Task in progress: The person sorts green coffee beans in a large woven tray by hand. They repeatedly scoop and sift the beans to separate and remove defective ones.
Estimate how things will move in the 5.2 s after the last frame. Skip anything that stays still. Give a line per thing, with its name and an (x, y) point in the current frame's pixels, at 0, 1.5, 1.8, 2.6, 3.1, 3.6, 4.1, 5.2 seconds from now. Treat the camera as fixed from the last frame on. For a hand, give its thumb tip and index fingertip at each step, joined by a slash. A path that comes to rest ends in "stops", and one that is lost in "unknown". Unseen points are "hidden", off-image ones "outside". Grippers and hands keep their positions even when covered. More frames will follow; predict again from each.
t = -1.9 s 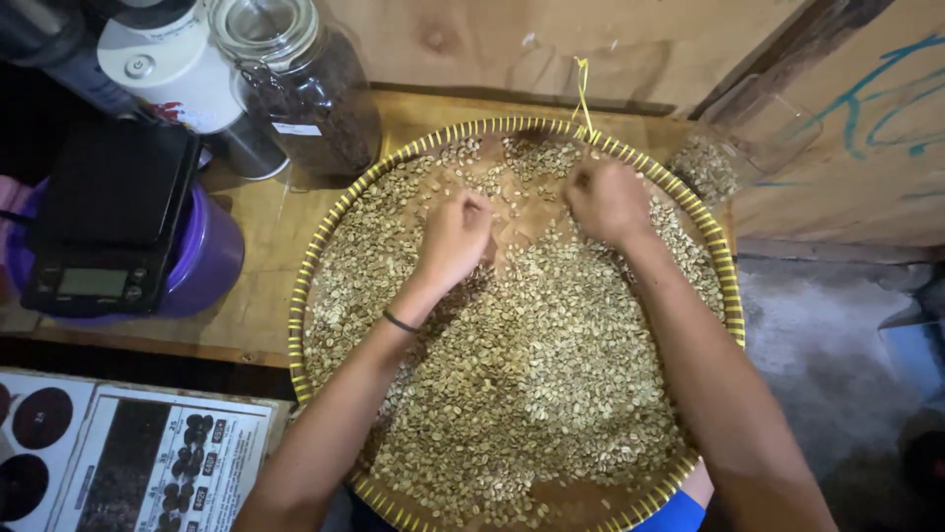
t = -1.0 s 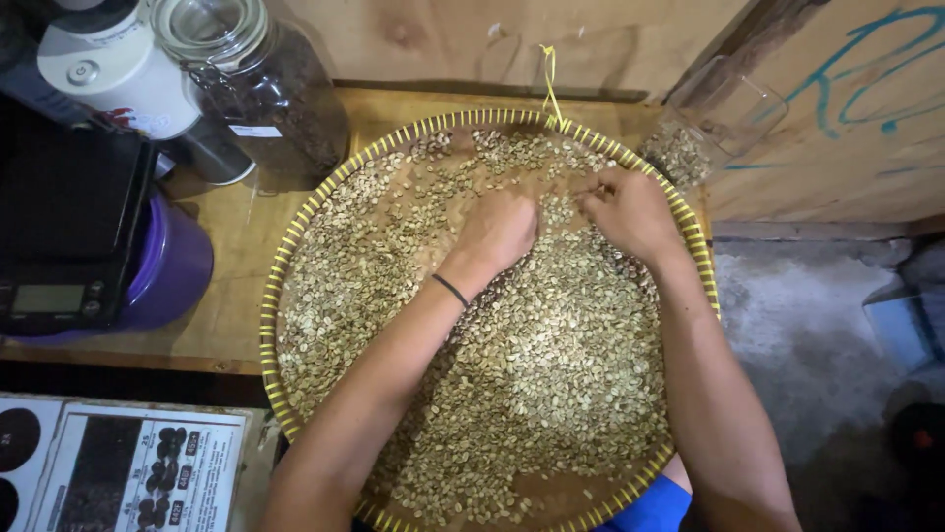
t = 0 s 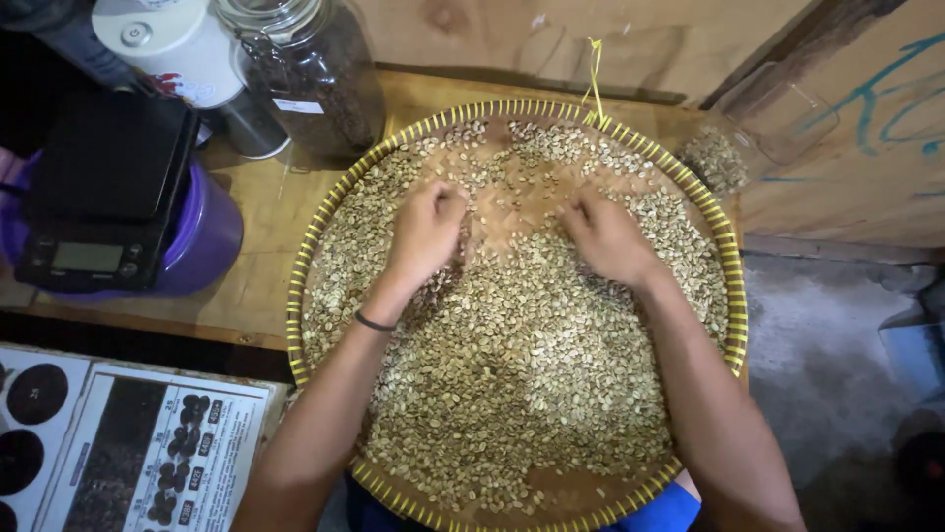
left hand: (470, 207)/(474, 211) (522, 210)/(523, 216) (521, 206)/(532, 208) (520, 241)/(523, 242) (543, 245)/(550, 243) (547, 240)/(545, 237) (498, 210)/(501, 214) (448, 234)/(449, 228)
right hand: (558, 219)/(564, 227) (554, 228)/(554, 222) (581, 210)/(578, 210) (543, 247)/(539, 235) (583, 207)/(574, 215) (600, 199)/(609, 193) (580, 232)/(579, 252) (520, 238)/(528, 240)

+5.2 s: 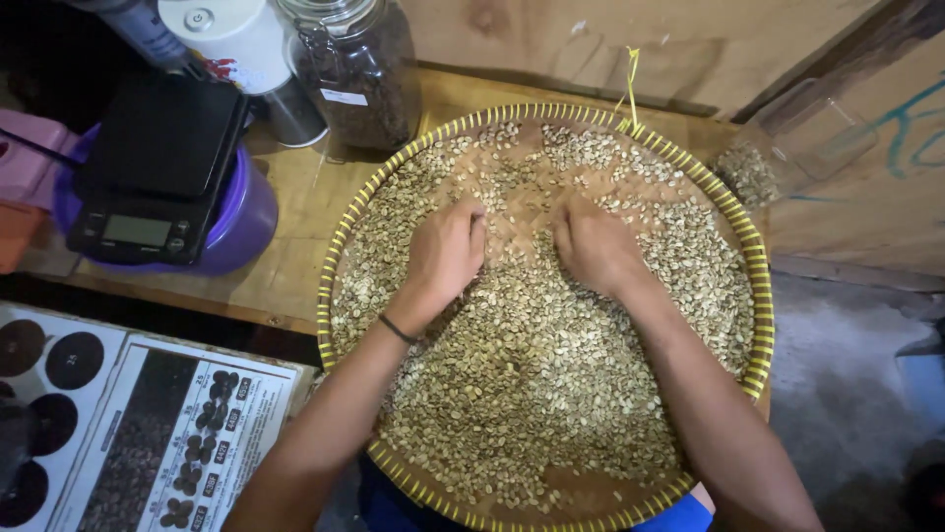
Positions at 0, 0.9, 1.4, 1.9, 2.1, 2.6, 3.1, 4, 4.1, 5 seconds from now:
green coffee beans: (537, 307) (539, 301) (529, 301) (529, 303) (529, 305) (523, 306) (521, 305) (524, 302) (525, 302) (518, 311)
left hand: (483, 230)/(483, 224) (507, 200)/(502, 203) (469, 209)/(484, 226) (467, 236)/(469, 238) (459, 234)/(467, 235) (444, 261)/(451, 260) (457, 259)/(461, 230) (473, 274)/(479, 255) (471, 277)/(476, 259) (446, 237)/(442, 236)
right hand: (554, 238)/(560, 240) (534, 171)/(523, 153) (538, 187)/(547, 196) (558, 188)/(550, 178) (548, 204)/(534, 202) (522, 234)/(519, 242) (509, 274)/(511, 265) (534, 262)/(526, 253) (530, 259)/(521, 246) (471, 272)/(463, 262)

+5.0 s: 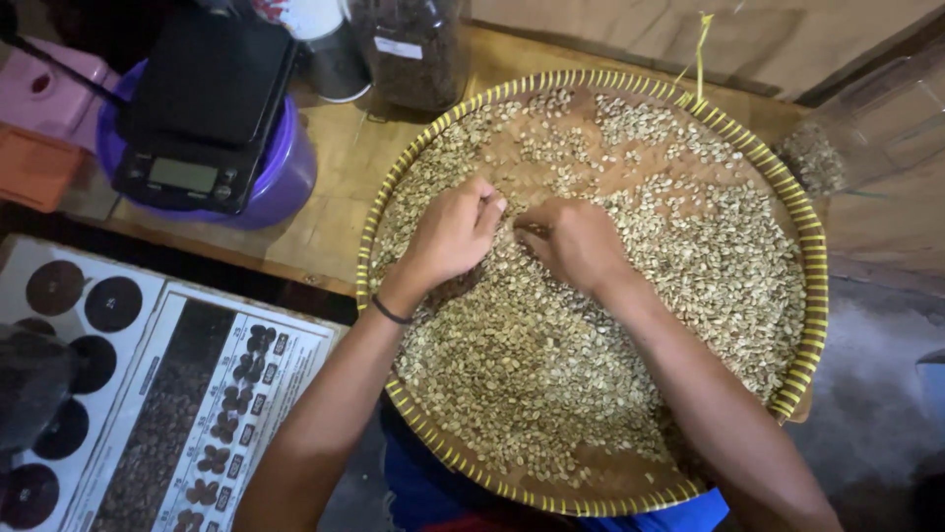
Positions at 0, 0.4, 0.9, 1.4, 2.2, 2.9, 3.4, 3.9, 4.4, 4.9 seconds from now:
left hand: (500, 206)/(493, 205) (488, 192)/(491, 202) (497, 216)/(499, 216) (504, 242)/(509, 237) (496, 234)/(501, 238) (530, 255)/(530, 258) (518, 215)/(520, 233) (525, 255)/(525, 259) (501, 184)/(506, 200) (514, 251)/(526, 254)
right hand: (520, 244)/(512, 234) (548, 220)/(550, 217) (504, 265)/(498, 253) (564, 230)/(565, 227) (544, 242)/(542, 234) (613, 230)/(603, 217) (574, 235)/(575, 228) (560, 272)/(544, 264) (562, 259)/(553, 249) (559, 268)/(554, 259)

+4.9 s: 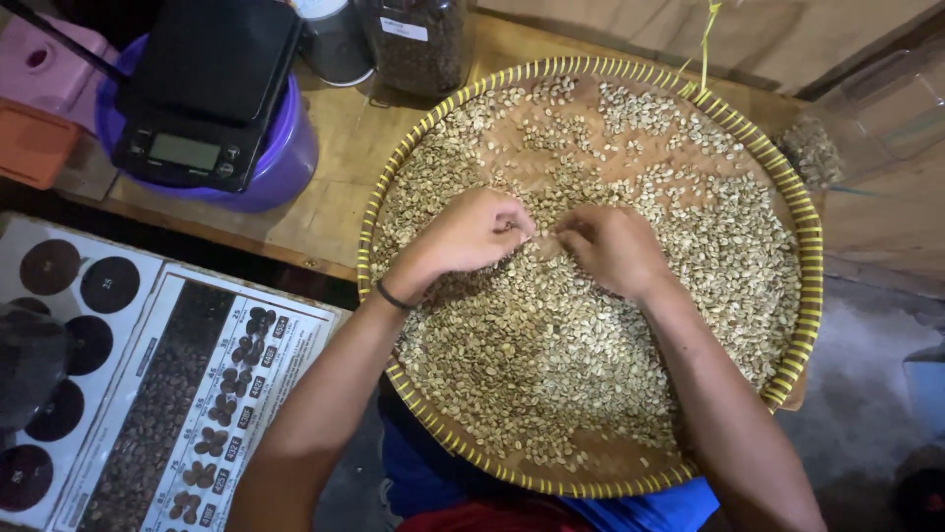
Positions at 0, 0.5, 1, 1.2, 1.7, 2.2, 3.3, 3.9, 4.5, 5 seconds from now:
green coffee beans: (565, 275) (570, 276) (568, 278) (568, 276) (568, 274) (571, 275) (578, 273) (594, 271) stops
left hand: (515, 234)/(527, 237) (522, 245)/(523, 244) (506, 189)/(502, 205) (507, 186)/(502, 198) (518, 258)/(524, 255) (518, 255)/(515, 249) (563, 221)/(579, 229) (576, 259)/(573, 258) (567, 214)/(563, 221) (564, 176)/(563, 191)
right hand: (559, 252)/(554, 243) (554, 264)/(549, 255) (542, 255)/(538, 251) (557, 249)/(551, 242) (563, 245)/(567, 242) (577, 258)/(570, 249) (612, 260)/(605, 254) (622, 256)/(612, 247) (628, 231)/(618, 229) (611, 242)/(608, 229)

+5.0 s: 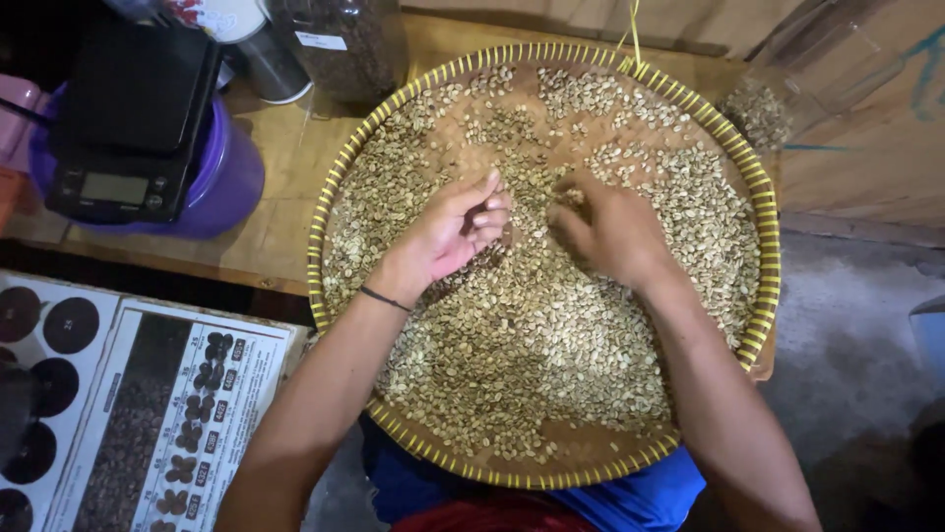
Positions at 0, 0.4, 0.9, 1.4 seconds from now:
left hand: (491, 169)/(494, 185) (473, 165)/(484, 186) (542, 264)/(540, 256) (566, 319)/(541, 306)
right hand: (548, 231)/(545, 218) (527, 243)/(532, 242) (569, 239)/(560, 232) (568, 227)/(560, 233)

